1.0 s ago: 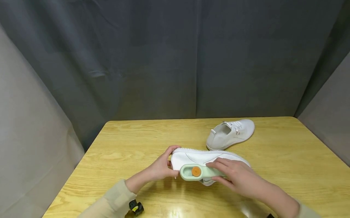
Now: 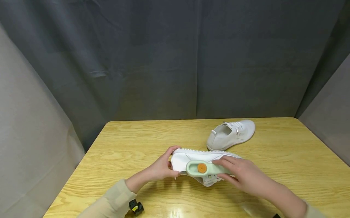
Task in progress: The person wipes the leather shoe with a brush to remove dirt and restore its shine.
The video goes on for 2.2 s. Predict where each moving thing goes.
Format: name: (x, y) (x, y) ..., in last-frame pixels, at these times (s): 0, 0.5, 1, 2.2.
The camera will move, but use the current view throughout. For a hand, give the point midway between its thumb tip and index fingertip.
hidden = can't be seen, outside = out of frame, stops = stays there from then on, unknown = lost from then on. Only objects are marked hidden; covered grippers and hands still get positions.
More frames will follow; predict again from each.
white leather shoe: (208, 162) (208, 169) (208, 163) (209, 166)
light green shoe brush: (210, 169) (220, 160) (217, 174) (236, 156)
right hand: (218, 167) (228, 160) (227, 171) (245, 158)

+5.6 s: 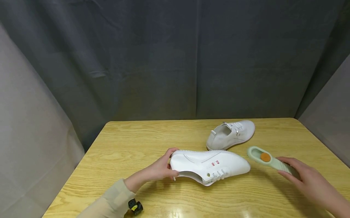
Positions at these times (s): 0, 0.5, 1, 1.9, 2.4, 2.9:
light green shoe brush: (272, 162) (245, 176) (271, 166) (270, 171) (256, 159) (250, 151)
right hand: (278, 164) (253, 176) (277, 170) (277, 173) (263, 161) (257, 155)

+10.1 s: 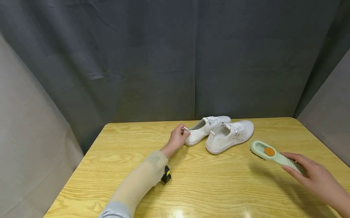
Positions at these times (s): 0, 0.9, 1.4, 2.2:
light green shoe brush: (276, 156) (255, 150) (239, 159) (235, 162)
left hand: (193, 131) (175, 138) (160, 150) (149, 157)
right hand: (283, 159) (263, 155) (248, 159) (240, 161)

